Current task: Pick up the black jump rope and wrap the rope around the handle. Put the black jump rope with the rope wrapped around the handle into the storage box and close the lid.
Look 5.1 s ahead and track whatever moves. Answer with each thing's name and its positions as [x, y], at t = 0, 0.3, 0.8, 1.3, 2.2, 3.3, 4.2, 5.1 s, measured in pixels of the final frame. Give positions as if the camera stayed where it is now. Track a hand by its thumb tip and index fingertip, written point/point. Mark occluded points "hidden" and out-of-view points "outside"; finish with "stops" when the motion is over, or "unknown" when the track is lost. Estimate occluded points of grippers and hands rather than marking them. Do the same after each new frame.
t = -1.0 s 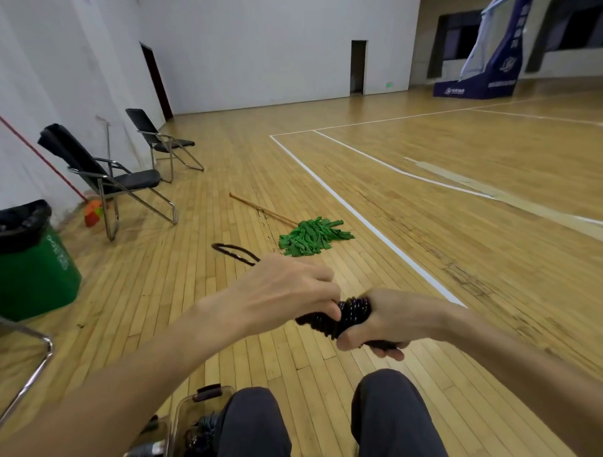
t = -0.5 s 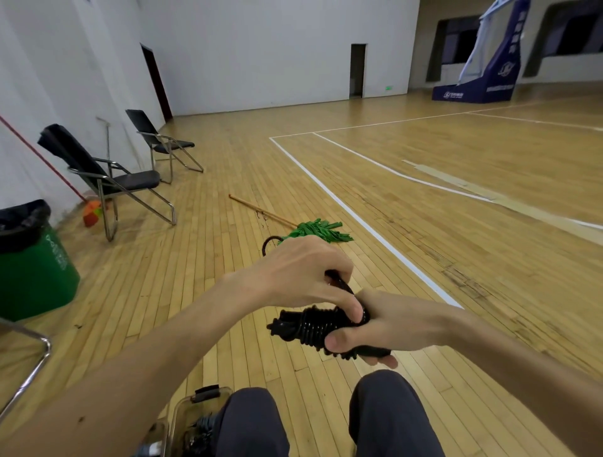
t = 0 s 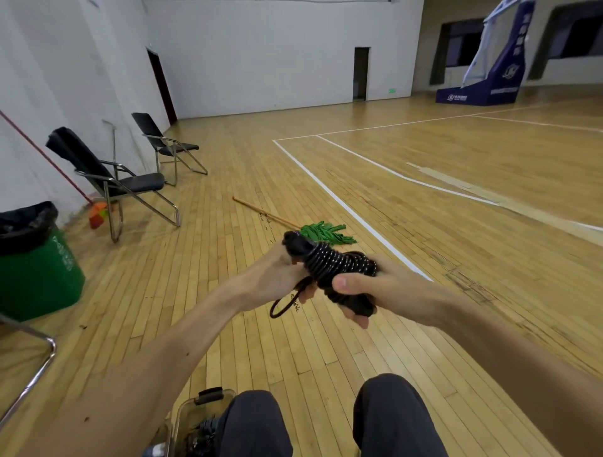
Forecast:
black jump rope: [332, 271] [336, 257] [186, 331] [188, 407] [203, 452] stops
left hand: [320, 266]/[328, 278] [311, 283]/[325, 274] [179, 322]/[189, 332] [181, 403]/[182, 414] [133, 431]/[138, 433] outside [135, 430]/[133, 409] outside
right hand: [329, 280]/[324, 290] [325, 264]/[335, 275] [193, 368]/[203, 324] [189, 406]/[193, 396] [158, 426]/[164, 425] outside [143, 436]/[153, 417] outside

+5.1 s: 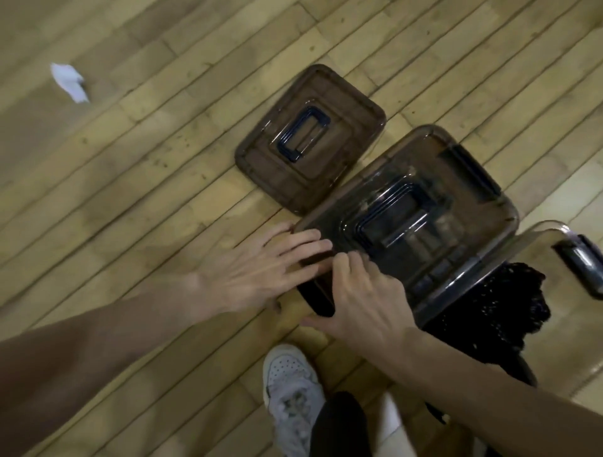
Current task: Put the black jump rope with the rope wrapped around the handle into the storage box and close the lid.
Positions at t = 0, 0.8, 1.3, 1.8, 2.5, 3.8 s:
translucent brown lid with handle: [405, 224] [394, 231] stops
translucent brown lid with handle: [309, 137] [311, 137] [314, 104] outside [486, 315] [481, 302]
left hand: [283, 300]/[322, 254] [265, 139]/[263, 122] [241, 125]/[231, 114] [473, 24]/[471, 1] [532, 315]/[503, 286] [416, 407]/[457, 366]
right hand: [302, 346]/[344, 295] [306, 141]/[310, 135] [323, 123]/[341, 132] outside/[602, 133] [577, 388]/[582, 412] [435, 433]/[468, 392]

